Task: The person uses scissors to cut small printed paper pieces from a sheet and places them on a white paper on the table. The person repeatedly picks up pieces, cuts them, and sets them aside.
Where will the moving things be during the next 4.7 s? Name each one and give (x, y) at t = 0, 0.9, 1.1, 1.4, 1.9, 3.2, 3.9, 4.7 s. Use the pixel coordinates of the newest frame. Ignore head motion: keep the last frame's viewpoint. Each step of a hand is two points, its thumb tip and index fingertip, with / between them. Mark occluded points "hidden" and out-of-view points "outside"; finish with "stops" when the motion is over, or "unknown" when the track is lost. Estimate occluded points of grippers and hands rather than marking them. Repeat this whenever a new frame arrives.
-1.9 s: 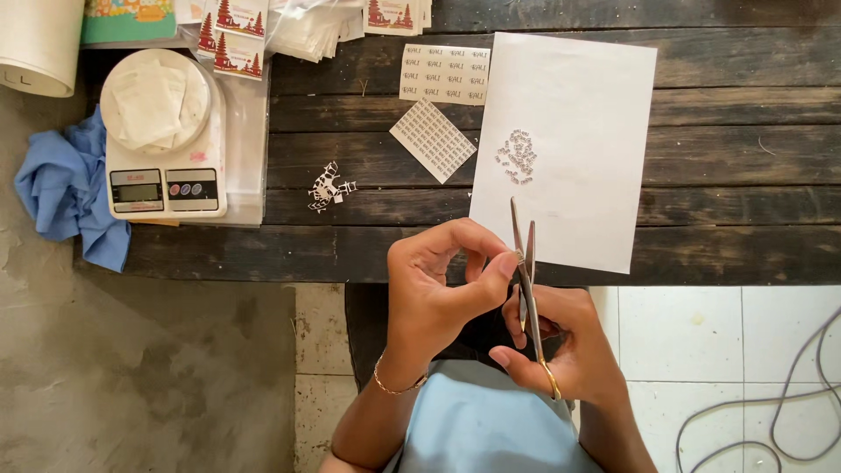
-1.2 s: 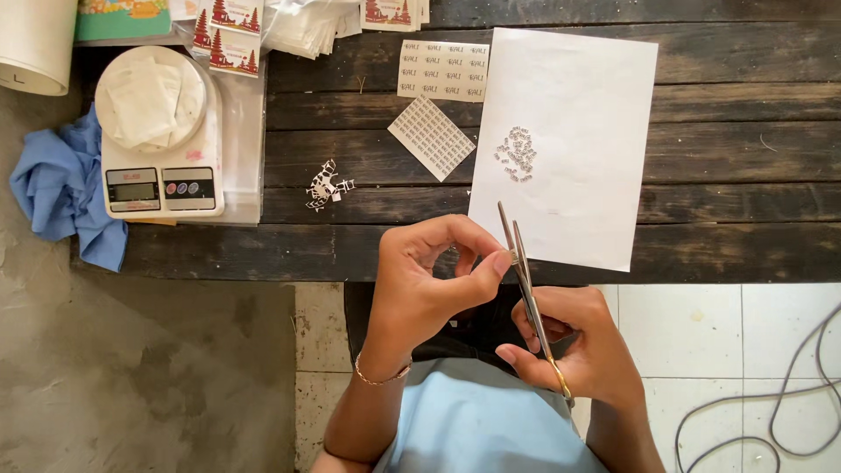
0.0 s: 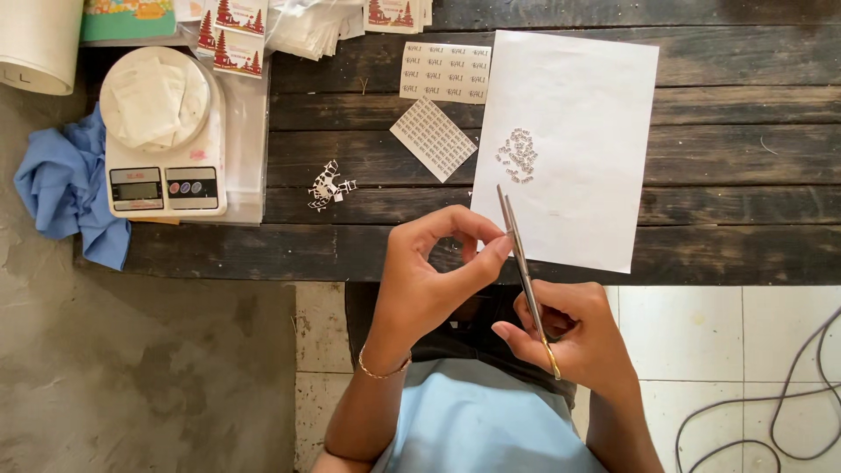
steel scissors with gold handles: (524, 275) (524, 277) (522, 279) (519, 282) (520, 277) (507, 277) (525, 210) (624, 183)
tiny printed paper piece: (510, 236) (505, 234) (500, 234) (499, 236) (509, 238) (478, 237) (325, 184) hidden
left hand: (505, 243)/(500, 249) (495, 235)/(488, 249) (489, 235)/(484, 246) (486, 237)/(484, 244) (497, 241)/(493, 251) (474, 244)/(471, 242) (324, 189)/(327, 188) (504, 162)/(503, 160)
right hand: (496, 327)/(543, 337) (501, 330)/(549, 339) (499, 330)/(549, 339) (491, 340)/(542, 339) (488, 337)/(529, 339) (494, 330)/(528, 334) (528, 243)/(498, 255) (588, 212)/(574, 223)

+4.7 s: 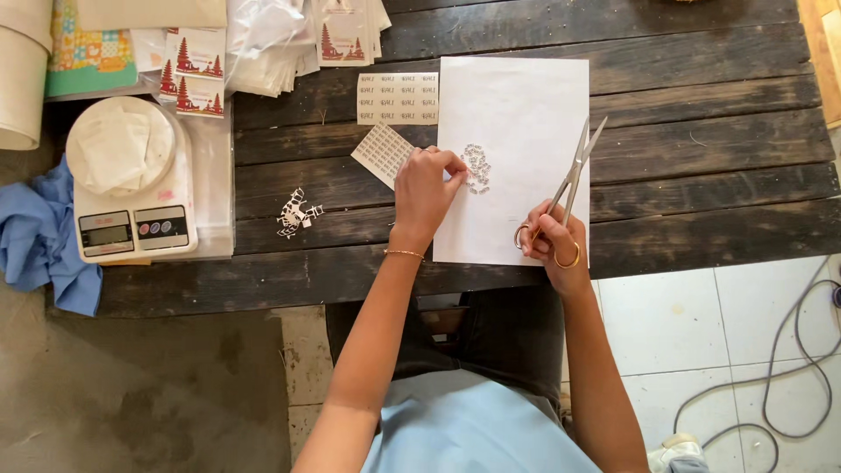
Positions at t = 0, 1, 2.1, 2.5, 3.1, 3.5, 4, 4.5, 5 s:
steel scissors with gold handles: (570, 184) (581, 189) (581, 189) (558, 197) (556, 199) (557, 202) (520, 228) (473, 284) (474, 286)
tiny printed paper piece: hidden hidden (497, 217) (479, 237) (471, 243) (472, 248) (453, 236) (458, 249) (457, 250)
left hand: (463, 176)/(461, 174) (510, 213)/(504, 210) (495, 221)/(486, 204) (468, 238)/(470, 229) (466, 250)/(464, 231) (467, 253)/(461, 228) (452, 240)/(450, 229) (447, 250)/(444, 249) (451, 256)/(445, 254)
right hand: (541, 214)/(532, 225) (569, 208)/(548, 225) (525, 209)/(536, 217) (486, 228)/(509, 234) (479, 238)/(505, 238) (473, 250)/(499, 251) (458, 295)/(480, 271) (441, 361)/(452, 299) (441, 363)/(466, 319)

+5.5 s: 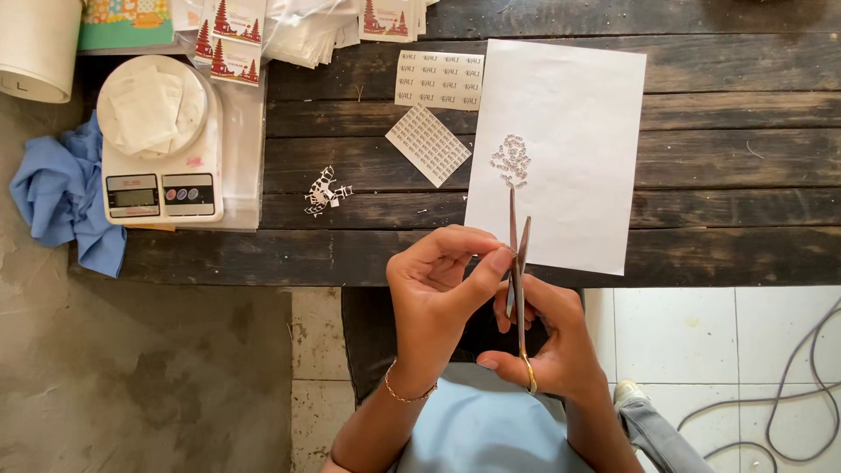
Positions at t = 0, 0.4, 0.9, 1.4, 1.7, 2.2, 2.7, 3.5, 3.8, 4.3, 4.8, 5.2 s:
steel scissors with gold handles: (519, 286) (519, 292) (521, 295) (523, 298) (524, 298) (523, 301) (519, 303) (506, 295) (509, 275) (596, 216) (627, 206) (632, 224)
tiny printed paper piece: (514, 251) (509, 250) (508, 252) (510, 253) (513, 255) (507, 258) (498, 263) (479, 251) (472, 247) (508, 278) (524, 268) (518, 262)
left hand: (503, 255)/(497, 252) (504, 257)/(496, 249) (503, 259)/(492, 254) (505, 261)/(497, 254) (507, 265)/(499, 255) (503, 265)/(495, 255) (493, 265)/(458, 253) (478, 255)/(447, 241) (471, 248)/(452, 241) (499, 286)/(485, 259) (521, 293)/(511, 257) (517, 266)/(510, 263)
right hand: (478, 361)/(504, 323) (487, 367)/(515, 329) (490, 368)/(520, 333) (491, 370)/(516, 331) (490, 366)/(522, 338) (491, 368)/(529, 343) (492, 369)/(540, 353) (481, 353)/(527, 342) (482, 333)/(521, 329) (517, 288)/(522, 272) (530, 264)/(532, 261) (516, 273)/(528, 274)

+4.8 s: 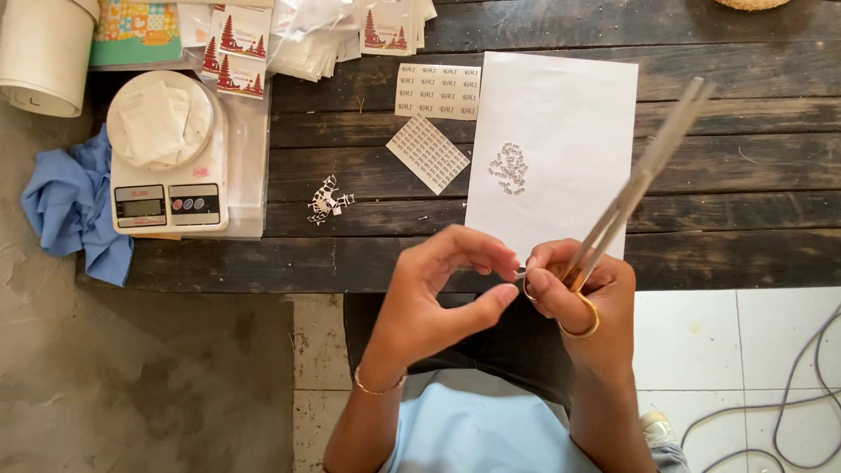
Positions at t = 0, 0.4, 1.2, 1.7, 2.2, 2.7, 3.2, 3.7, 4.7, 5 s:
steel scissors with gold handles: (620, 210) (625, 227) (522, 287) (524, 288) (527, 299) (522, 307) (521, 310) (518, 314) (514, 291) (517, 296)
tiny printed paper piece: (522, 272) (516, 265) (519, 260) (520, 262) (515, 270) (505, 269) (502, 273) (494, 281) (501, 250) (501, 253)
left hand: (519, 295)/(508, 260) (514, 269)/(508, 267) (508, 266)/(497, 281) (512, 270)/(494, 286) (511, 273)/(497, 284) (496, 274)/(480, 285) (490, 276)/(481, 286) (485, 283)/(472, 290) (493, 252)/(485, 262) (491, 255)/(485, 265)
right hand: (527, 268)/(530, 265) (514, 277)/(526, 277) (467, 341)/(499, 323) (475, 340)/(492, 318) (486, 351)/(521, 349) (491, 368)/(527, 352) (493, 363)/(531, 352) (504, 370)/(541, 364) (477, 341)/(521, 346) (484, 346)/(528, 352)

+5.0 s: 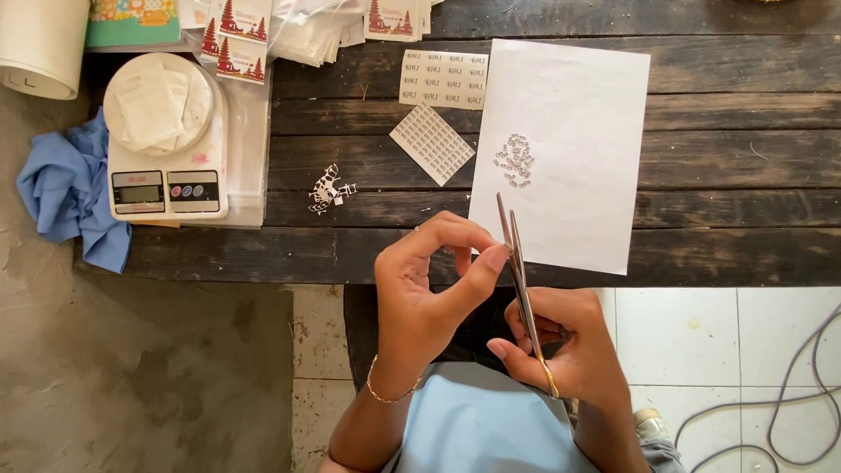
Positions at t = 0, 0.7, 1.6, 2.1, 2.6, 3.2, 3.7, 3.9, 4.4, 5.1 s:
steel scissors with gold handles: (522, 290) (522, 293) (520, 300) (520, 303) (518, 307) (505, 304) (553, 220) (549, 217) (579, 160) (604, 150)
tiny printed paper piece: (509, 247) (507, 251) (499, 259) (499, 265) (496, 272) (470, 267) (471, 251) (486, 265) (530, 199) hidden
left hand: (498, 249)/(492, 259) (498, 254)/(486, 266) (490, 260)/(479, 269) (494, 268)/(480, 278) (491, 271)/(474, 280) (468, 268)/(460, 278) (466, 256)/(467, 256) (479, 273)/(483, 270) (437, 242)/(440, 251) (441, 207)/(438, 202)
right hand: (487, 341)/(531, 348) (491, 345)/(539, 347) (494, 354)/(547, 351) (495, 360)/(542, 350) (498, 362)/(547, 359) (497, 356)/(549, 352) (500, 276)/(501, 270) (493, 281)/(499, 257) (531, 202)/(538, 197) (552, 176)/(557, 177)

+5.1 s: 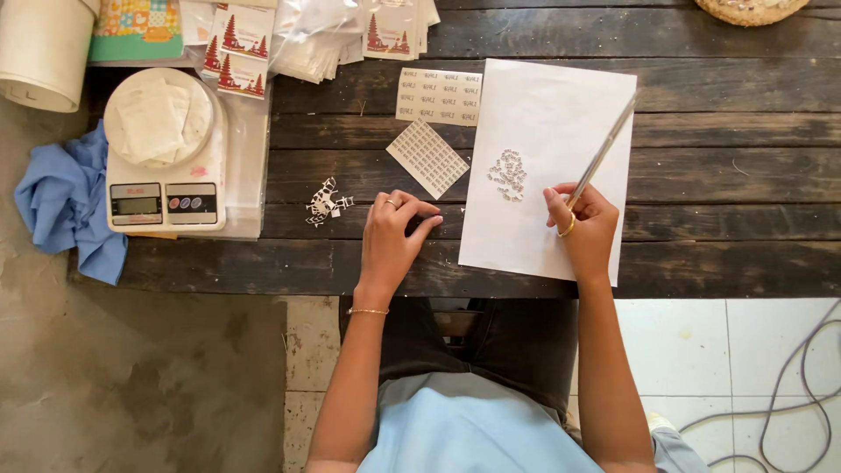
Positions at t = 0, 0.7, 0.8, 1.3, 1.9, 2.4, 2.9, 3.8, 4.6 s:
steel scissors with gold handles: (594, 166) (587, 162) (587, 162) (587, 162) (585, 164) (585, 162) (583, 163) (569, 186) (583, 213)
label sheet with small dense print: (427, 159) (427, 159) (427, 159) (427, 159) (418, 161) (403, 170) (276, 191) (421, 216) (469, 226)
left hand: (436, 219)/(433, 215) (324, 197)/(319, 206) (322, 198)/(318, 205) (423, 169)/(397, 142) (425, 178)/(387, 133) (395, 170)/(375, 143) (277, 188)/(262, 176) (408, 218)/(399, 202) (486, 242)/(479, 227)
right hand: (544, 190)/(549, 191) (540, 191)/(545, 191) (540, 190)/(545, 191) (541, 191)/(547, 191) (541, 193)/(545, 193) (541, 191)/(545, 192) (537, 194)/(543, 194) (511, 226)/(520, 213) (506, 245)/(516, 243)

